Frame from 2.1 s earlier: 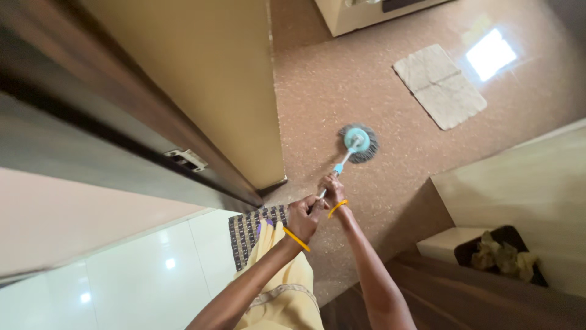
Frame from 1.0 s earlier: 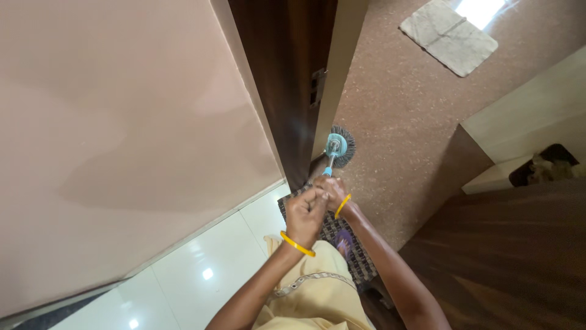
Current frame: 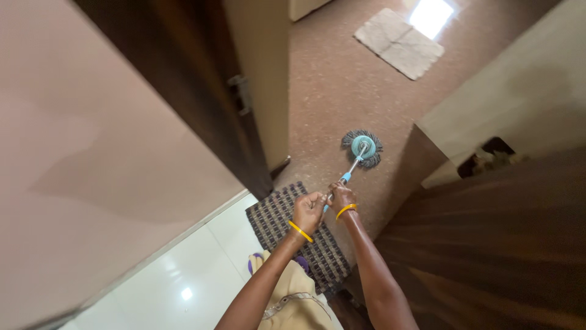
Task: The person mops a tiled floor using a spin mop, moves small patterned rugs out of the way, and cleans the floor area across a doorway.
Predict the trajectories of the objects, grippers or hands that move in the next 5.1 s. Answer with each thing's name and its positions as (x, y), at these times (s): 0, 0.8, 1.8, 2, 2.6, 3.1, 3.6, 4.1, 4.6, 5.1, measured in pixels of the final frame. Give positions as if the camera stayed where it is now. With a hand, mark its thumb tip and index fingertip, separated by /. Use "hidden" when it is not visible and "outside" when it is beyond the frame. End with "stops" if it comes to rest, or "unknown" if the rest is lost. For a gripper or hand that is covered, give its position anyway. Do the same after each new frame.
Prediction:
spin mop with turquoise head: (362, 150) (353, 164) (312, 153) (327, 154) (381, 180) (376, 199) (335, 226) (342, 218) (339, 181) (292, 181)
left hand: (325, 196)/(329, 204) (285, 195)/(289, 203) (272, 221)/(274, 228) (281, 217)/(283, 224) (323, 227)/(323, 236) (313, 230)/(312, 240) (270, 224)/(272, 235) (282, 234)/(285, 248) (288, 240)/(292, 251) (250, 262)/(257, 270)
right hand: (327, 198)/(330, 188) (298, 198)/(304, 194) (291, 203)/(288, 199) (294, 208)/(297, 199) (329, 219)/(333, 214) (321, 223)/(326, 220) (298, 229)/(299, 224) (307, 225)/(315, 221) (308, 217)/(308, 213) (270, 232)/(270, 229)

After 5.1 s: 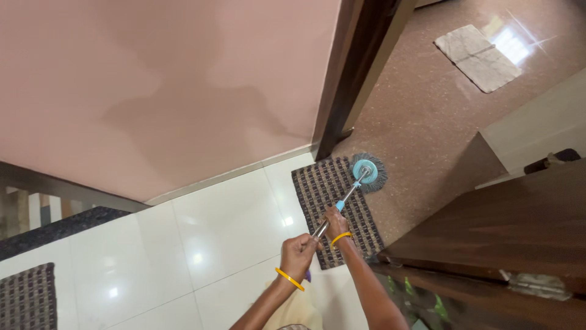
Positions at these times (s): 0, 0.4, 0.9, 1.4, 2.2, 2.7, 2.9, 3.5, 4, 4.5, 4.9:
spin mop with turquoise head: (363, 174) (303, 187) (301, 186) (333, 169) (317, 168) (283, 182) (288, 181) (357, 181) (374, 212) (322, 239) (297, 242)
black and beige checkered mat: (336, 211) (308, 225) (297, 229) stops
left hand: (315, 236)/(318, 246) (256, 247)/(261, 258) (242, 247)/(249, 257) (278, 230)/(285, 234) (271, 229)/(278, 236) (222, 247)/(228, 248) (229, 242)/(234, 245) (282, 215)/(285, 222) (293, 221)/(293, 229) (254, 215)/(248, 223) (232, 211)/(225, 219)
right hand: (321, 219)/(321, 216) (277, 228)/(278, 223) (278, 227)/(276, 219) (306, 215)/(306, 209) (295, 215)/(294, 210) (265, 221)/(266, 216) (270, 223)/(269, 216) (311, 215)/(314, 210) (321, 228)/(325, 227) (287, 227)/(291, 230) (277, 218)/(280, 221)

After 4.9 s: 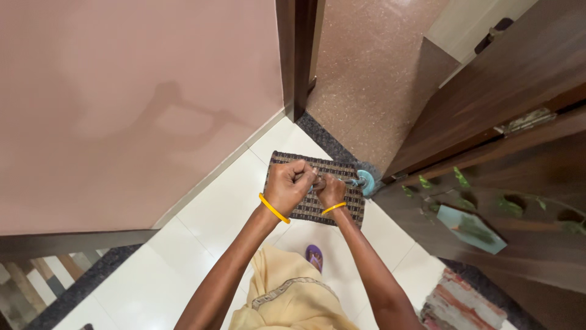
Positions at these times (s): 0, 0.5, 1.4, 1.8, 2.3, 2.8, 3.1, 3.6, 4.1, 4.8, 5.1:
spin mop with turquoise head: (362, 182) (355, 155) (357, 115) (383, 142) (347, 176) (252, 189) (237, 170) (267, 154) (335, 161) (374, 211) (394, 231)
black and beige checkered mat: (315, 190) (315, 190) (315, 190) (315, 190) (315, 190) (240, 204) (244, 210) stops
left hand: (315, 172)/(312, 183) (297, 169)/(296, 178) (305, 153)/(309, 159) (322, 166)/(323, 177) (271, 212)/(275, 216) (177, 255)/(182, 258) (196, 245)/(202, 246) (207, 206)/(216, 210) (256, 194)/(263, 203) (268, 165)/(275, 177) (285, 171)/(291, 183)
right hand: (317, 180)/(321, 181) (306, 175)/(306, 174) (316, 161)/(319, 156) (331, 178)/(335, 174) (297, 205)/(300, 204) (220, 229)/(224, 224) (227, 216)/(227, 209) (243, 196)/(243, 190) (288, 192)/(292, 191) (305, 201)/(306, 203) (320, 210)/(324, 212)

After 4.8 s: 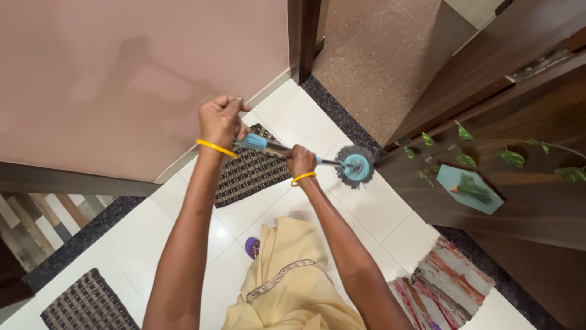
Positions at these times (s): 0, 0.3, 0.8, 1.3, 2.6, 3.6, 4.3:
spin mop with turquoise head: (353, 167) (370, 190) (401, 217) (315, 161) (203, 147) (306, 211) (268, 255)
left hand: (239, 95)/(245, 108) (258, 105)/(263, 119) (317, 151)/(318, 163) (221, 158)/(229, 169) (71, 201)/(86, 208) (229, 188)/(226, 197) (199, 197)/(199, 206)
right hand: (290, 154)/(291, 156) (304, 165)/(309, 168) (340, 193)/(343, 196) (271, 170)/(272, 170) (179, 186)/(183, 186) (268, 206)/(272, 205) (250, 217)/(254, 222)

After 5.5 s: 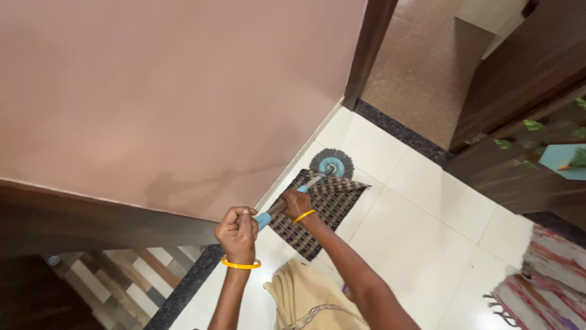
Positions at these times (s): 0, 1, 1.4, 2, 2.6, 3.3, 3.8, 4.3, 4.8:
spin mop with turquoise head: (330, 169) (469, 199) (536, 269) (457, 235) (327, 145) (315, 183) (397, 192) (492, 277) (455, 275)
left hand: (247, 209)/(255, 215) (396, 210)/(396, 219) (461, 252)/(457, 262) (362, 220)/(364, 226) (281, 220)/(285, 221) (232, 225)/(241, 231) (311, 213)/(314, 223) (416, 248)/(414, 260) (394, 244)/(393, 251)
right hand: (285, 203)/(284, 200) (399, 213)/(399, 210) (449, 256)/(449, 255) (376, 227)/(377, 228) (296, 203)/(298, 198) (276, 216)/(276, 214) (336, 216)/(340, 213) (416, 264)/(418, 264) (392, 255)/(393, 254)

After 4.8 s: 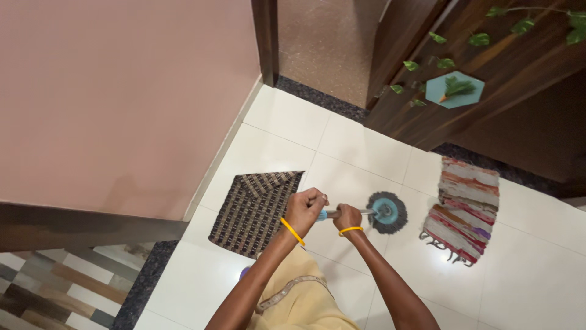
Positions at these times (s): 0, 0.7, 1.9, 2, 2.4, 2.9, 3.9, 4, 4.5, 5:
spin mop with turquoise head: (383, 212) (238, 155) (407, 137) (417, 142) (430, 169) (343, 170) (227, 174) (238, 175) (276, 162) (362, 176)
left hand: (323, 197)/(324, 204) (175, 230)/(183, 235) (362, 174)/(362, 181) (372, 176)/(372, 183) (369, 187)/(368, 195) (258, 200)/(261, 208) (133, 249)/(147, 253) (146, 234)/(158, 236) (189, 191)/(198, 197) (285, 178)/(288, 186)
right hand: (335, 212)/(336, 211) (219, 210)/(221, 204) (364, 174)/(362, 171) (373, 176)/(372, 174) (375, 193)/(375, 191) (293, 198)/(292, 196) (207, 223)/(207, 219) (215, 218)/(216, 214) (237, 195)/(242, 190) (312, 194)/(315, 194)

